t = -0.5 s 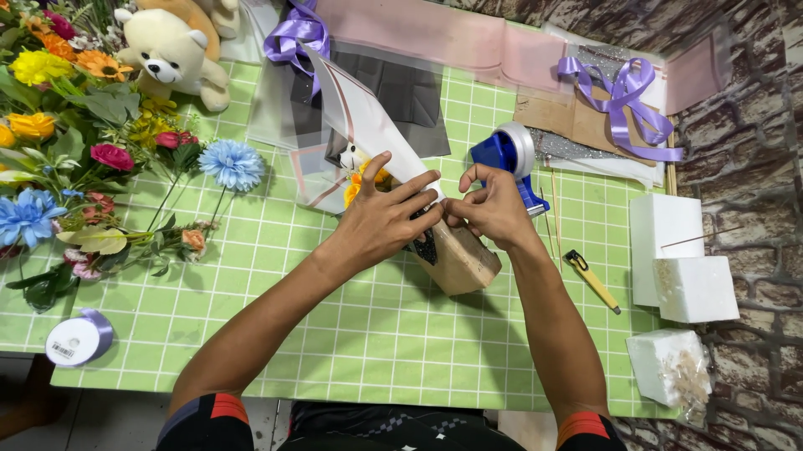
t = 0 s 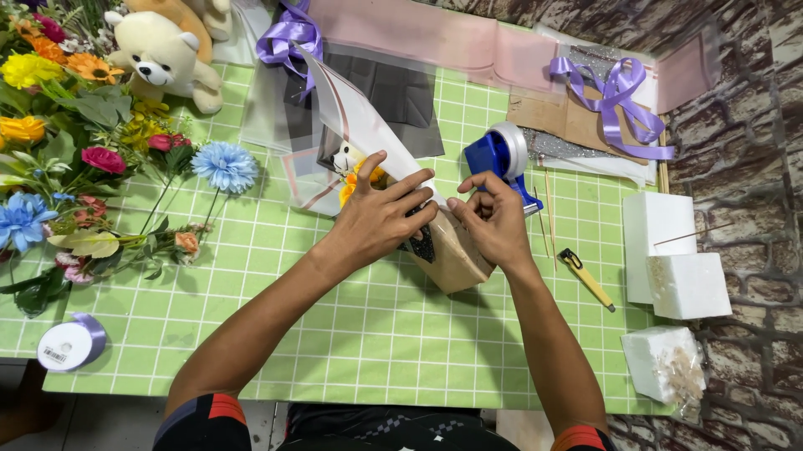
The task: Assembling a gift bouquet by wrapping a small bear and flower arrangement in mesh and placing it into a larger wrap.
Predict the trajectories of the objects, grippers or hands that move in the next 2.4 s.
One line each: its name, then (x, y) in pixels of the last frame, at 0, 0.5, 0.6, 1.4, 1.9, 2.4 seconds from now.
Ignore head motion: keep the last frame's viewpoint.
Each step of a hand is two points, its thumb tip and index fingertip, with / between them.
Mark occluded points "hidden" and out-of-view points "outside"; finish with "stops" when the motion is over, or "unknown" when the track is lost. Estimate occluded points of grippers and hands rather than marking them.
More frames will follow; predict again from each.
right hand: (448, 202)/(459, 191) (436, 251)/(441, 204) (434, 250)/(443, 207) (434, 248)/(442, 211) (430, 254)/(435, 199) (434, 248)/(445, 210)

